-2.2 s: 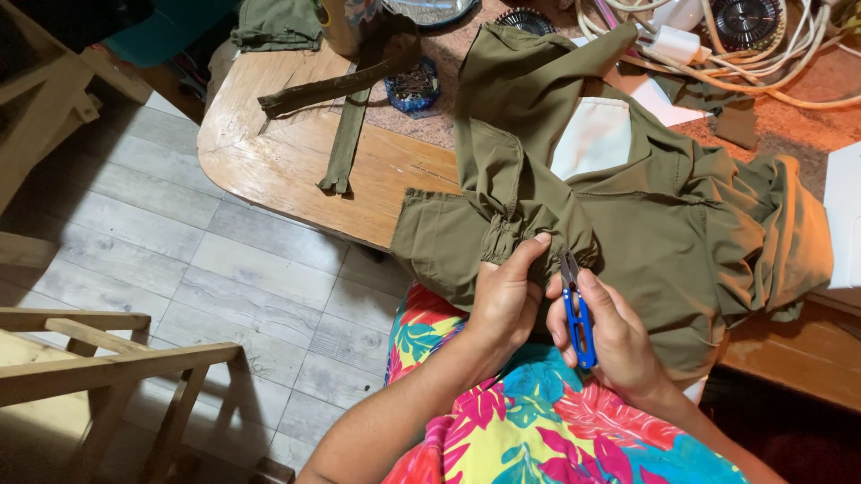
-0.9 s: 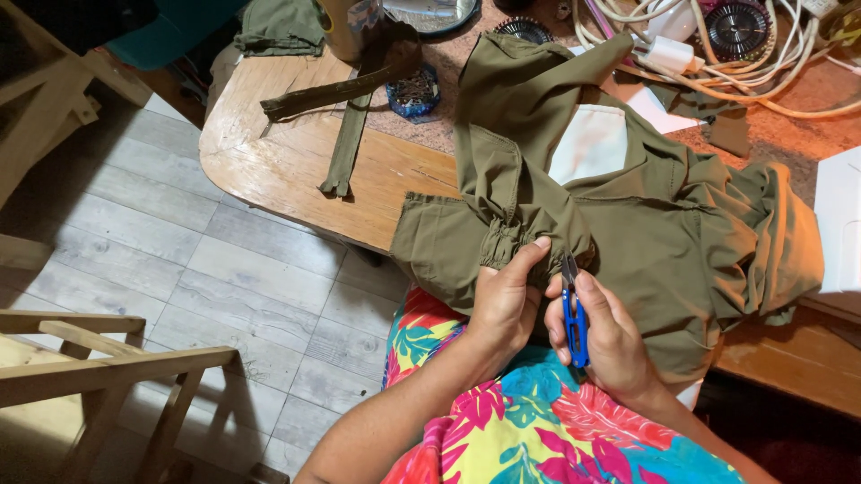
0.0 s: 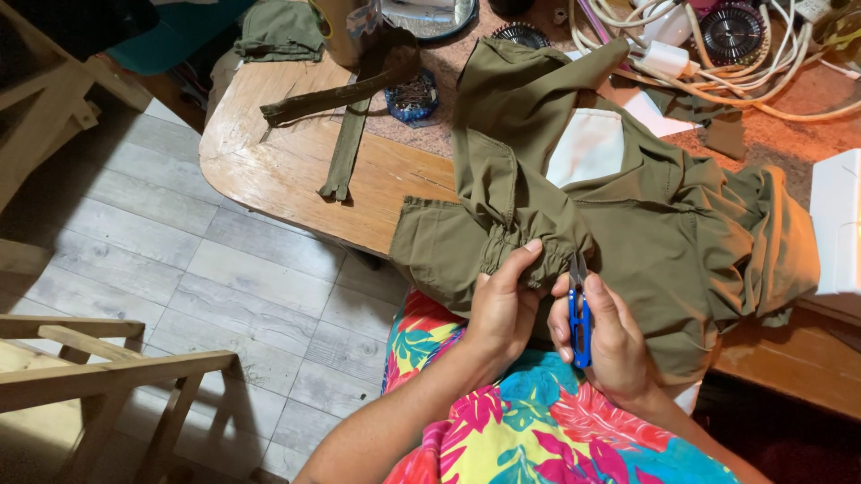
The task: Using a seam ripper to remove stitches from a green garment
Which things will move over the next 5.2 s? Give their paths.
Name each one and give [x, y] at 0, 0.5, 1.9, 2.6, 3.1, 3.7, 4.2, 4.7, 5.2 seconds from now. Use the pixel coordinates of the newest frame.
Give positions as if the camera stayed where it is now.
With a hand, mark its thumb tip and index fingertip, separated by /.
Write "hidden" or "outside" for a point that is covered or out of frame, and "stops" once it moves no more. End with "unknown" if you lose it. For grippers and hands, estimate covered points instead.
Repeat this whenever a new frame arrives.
blue thread snips: [580, 313] [584, 310] [583, 321] [602, 264] [618, 265] [609, 274] [629, 279] [621, 348] [611, 342]
left hand: [538, 244]/[537, 245] [554, 264]/[523, 283] [552, 250]/[524, 272] [576, 245]/[554, 267] [547, 235]/[540, 237] [560, 268]/[567, 273] [565, 263]/[562, 257] [573, 273]/[561, 248] [573, 272]/[564, 255]
right hand: [594, 279]/[555, 294] [602, 278]/[561, 291] [598, 282]/[556, 301] [564, 266]/[579, 243] [586, 263]/[601, 252] [580, 273]/[594, 260] [596, 278]/[611, 265] [619, 305]/[589, 331] [609, 297]/[582, 323]

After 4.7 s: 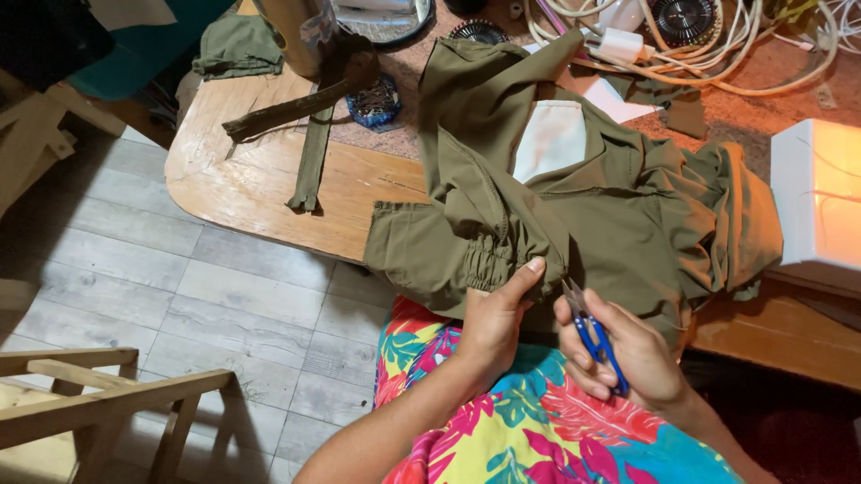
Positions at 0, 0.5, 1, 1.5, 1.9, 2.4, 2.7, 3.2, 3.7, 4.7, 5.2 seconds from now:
blue thread snips: [592, 335] [581, 330] [579, 329] [573, 328] [573, 324] [578, 316] [578, 326] [584, 327] [592, 292] [617, 282] [570, 287]
left hand: [540, 265]/[529, 241] [540, 264]/[531, 248] [541, 265]/[529, 244] [539, 264]/[530, 250] [540, 264]/[531, 250] [540, 265]/[531, 248] [538, 265]/[526, 241] [520, 253]/[523, 242] [554, 275]/[550, 285] [505, 255]/[515, 268] [513, 274]/[518, 291]
right hand: [587, 293]/[560, 321] [577, 286]/[553, 314] [575, 286]/[553, 314] [570, 288]/[549, 312] [576, 284]/[550, 308] [586, 279]/[552, 302] [583, 286]/[551, 311] [588, 287]/[558, 309] [553, 283]/[574, 273] [595, 264]/[596, 265] [532, 286]/[544, 275]

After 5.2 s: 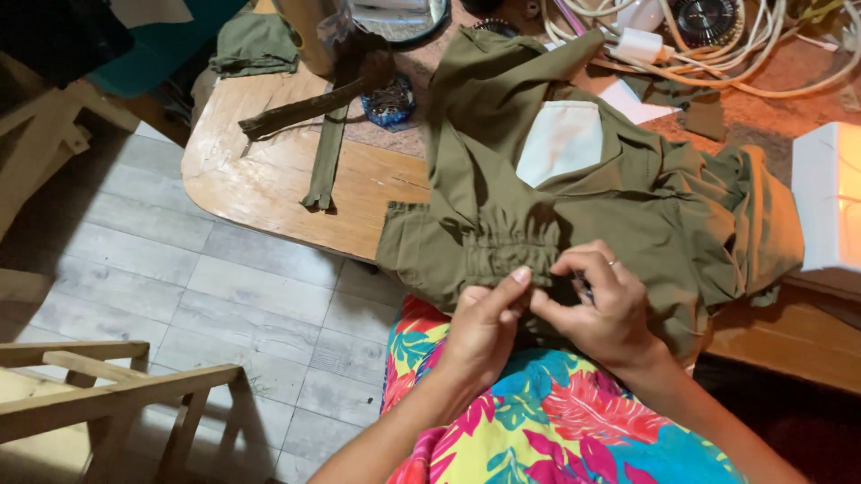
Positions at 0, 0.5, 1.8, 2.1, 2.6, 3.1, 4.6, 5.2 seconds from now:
blue thread snips: [584, 289] [611, 285] [587, 335] [586, 333] [581, 333] [576, 328] [582, 337] [582, 338]
left hand: [525, 275]/[530, 292] [509, 268]/[503, 288] [535, 273]/[495, 315] [536, 273]/[496, 314] [538, 273]/[515, 315] [536, 274]/[528, 318] [543, 267]/[510, 301] [542, 266]/[510, 300]
right hand: [544, 287]/[557, 277] [574, 270]/[576, 274] [579, 295]/[561, 327] [580, 294]/[561, 325] [577, 295]/[553, 323] [577, 293]/[549, 319] [576, 293]/[554, 325] [575, 292]/[555, 324]

